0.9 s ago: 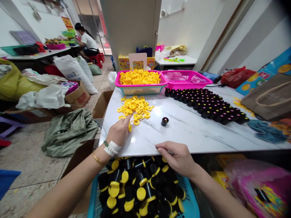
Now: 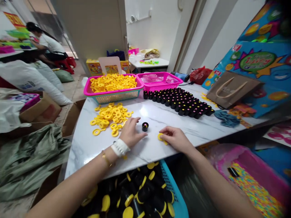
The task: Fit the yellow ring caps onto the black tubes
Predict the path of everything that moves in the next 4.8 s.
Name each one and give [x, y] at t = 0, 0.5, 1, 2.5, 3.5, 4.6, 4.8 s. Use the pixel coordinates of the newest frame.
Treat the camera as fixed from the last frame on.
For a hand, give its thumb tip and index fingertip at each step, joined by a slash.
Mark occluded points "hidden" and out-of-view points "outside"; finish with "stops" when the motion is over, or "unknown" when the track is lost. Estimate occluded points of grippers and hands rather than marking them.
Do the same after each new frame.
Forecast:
black tube: [145, 127] [146, 135] [145, 134] [143, 134] [145, 154] hidden hidden
yellow ring cap: [161, 138] [156, 133] [151, 135] [146, 133] [144, 150] hidden hidden
yellow ring cap: [124, 157] hidden hidden hidden [116, 158] hidden hidden
left hand: [145, 134]/[142, 122] [145, 138]/[145, 133] [147, 138]/[146, 133] [148, 138]/[147, 135] [124, 161]/[124, 148] [178, 119]/[173, 114] [181, 108]/[175, 108]
right hand: [159, 137]/[159, 134] [154, 129]/[156, 129] [151, 135]/[148, 131] [149, 130]/[148, 130] [143, 160]/[143, 155] [203, 115]/[205, 115] [201, 109]/[202, 110]

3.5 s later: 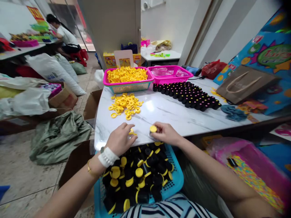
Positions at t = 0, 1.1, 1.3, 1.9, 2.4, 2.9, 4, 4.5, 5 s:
bunch of black tubes: hidden [196, 98] [196, 98] [196, 98] [196, 98] [195, 99] [194, 100] [192, 101] [168, 106]
left hand: [137, 134]/[137, 125] [185, 108]/[181, 104] [189, 98]/[183, 98] [190, 94]/[185, 98] [196, 104]/[188, 93] [196, 106]/[189, 94] [195, 107]/[190, 95] [193, 108]/[190, 97] [169, 113]/[166, 100]
right hand: [152, 135]/[152, 132] [210, 105]/[211, 106] [209, 100]/[210, 102] [201, 99]/[201, 99] [198, 98]/[198, 96] [198, 99]/[198, 97] [195, 101]/[196, 95] [192, 102]/[193, 96] [168, 106]/[169, 99]

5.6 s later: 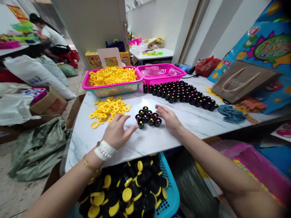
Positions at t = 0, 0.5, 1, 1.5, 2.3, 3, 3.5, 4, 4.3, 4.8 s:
yellow ring cap: hidden [119, 150] [150, 146] [155, 151] [139, 142] [139, 143] [141, 143] [140, 144] [140, 143] hidden
black tube: [141, 124] [141, 124] [141, 124] [141, 124] [138, 144] [138, 144] [137, 145] [137, 146] [138, 146] hidden
left hand: [136, 127]/[130, 117] [119, 151]/[116, 146] [141, 139]/[136, 135] [145, 128]/[139, 125] [142, 148]/[139, 144] [142, 148]/[140, 144] [139, 140]/[139, 141] [142, 149]/[144, 142] [144, 149]/[144, 142] [140, 146]/[140, 142]
right hand: [159, 109]/[156, 107] [148, 159]/[145, 158] [150, 146]/[148, 141] [156, 152]/[156, 145] [139, 139]/[142, 139] [138, 140]/[143, 140] [138, 139]/[143, 138] [144, 142]/[144, 139] [138, 142]/[143, 139] [163, 171]/[160, 170]

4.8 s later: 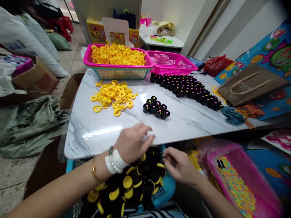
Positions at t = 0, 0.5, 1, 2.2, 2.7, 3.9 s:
yellow ring cap: hidden [138, 126] [141, 123] [148, 137] [139, 133] [138, 136]
black tube: [146, 108] [146, 108] [146, 108] [136, 131] [134, 135] [135, 137]
yellow ring cap: hidden [135, 120] [147, 124] stops
left hand: [150, 135]/[150, 131] [134, 128]/[131, 120] [139, 124]/[136, 121] [137, 135]/[136, 128] [135, 139]/[139, 131] [140, 142]/[143, 140]
right hand: [167, 161]/[165, 160] [157, 141]/[156, 137] [148, 127]/[145, 121] [146, 138]/[149, 134] [138, 137]/[135, 130] [138, 141]/[136, 134]

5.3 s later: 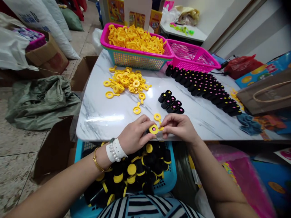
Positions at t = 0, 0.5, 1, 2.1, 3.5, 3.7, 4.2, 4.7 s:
yellow ring cap: [155, 129] [155, 137] hidden hidden hidden hidden hidden hidden
black tube: [151, 131] [151, 138] hidden hidden hidden hidden hidden hidden
yellow ring cap: [157, 117] [157, 117] [160, 119] [182, 116] [163, 122] [163, 123] [164, 121] [164, 125]
black tube: hidden hidden [181, 111] [181, 111] [158, 124] [158, 125] [159, 126] [160, 128]
left hand: [156, 135]/[158, 126] [155, 143]/[155, 135] [159, 122]/[160, 117] [173, 123]/[172, 117] [164, 129]/[163, 126] [164, 128]/[163, 125] [167, 121]/[161, 126] [163, 128]/[164, 124]
right hand: [161, 130]/[161, 126] [153, 145]/[156, 135] [160, 167]/[159, 157] [185, 118]/[185, 119] [164, 120]/[165, 120] [164, 119]/[165, 120] [164, 119]/[166, 121] [176, 128]/[169, 123]

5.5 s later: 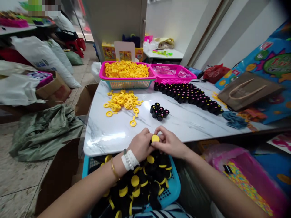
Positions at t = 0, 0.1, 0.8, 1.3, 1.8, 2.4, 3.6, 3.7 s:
yellow ring cap: [156, 139] [155, 149] hidden hidden hidden hidden hidden hidden
black tube: [153, 142] [153, 153] hidden hidden hidden hidden hidden hidden
yellow ring cap: [133, 122] [133, 122] [162, 132] [169, 125] [164, 131] [161, 134] [156, 129] [155, 130]
black tube: [160, 117] [160, 117] [160, 117] [158, 118] [153, 131] [154, 131] [153, 135] hidden
left hand: [156, 145]/[156, 142] [153, 152]/[156, 140] [159, 136]/[163, 137] [160, 124]/[157, 117] [154, 135]/[153, 129] [155, 135]/[154, 132] [156, 130]/[159, 129] [157, 133]/[158, 127]
right hand: [152, 144]/[155, 137] [152, 155]/[155, 146] [159, 128]/[157, 130] [166, 120]/[164, 125] [162, 126]/[158, 126] [159, 131]/[157, 128] [155, 127]/[158, 130] [156, 126]/[158, 130]

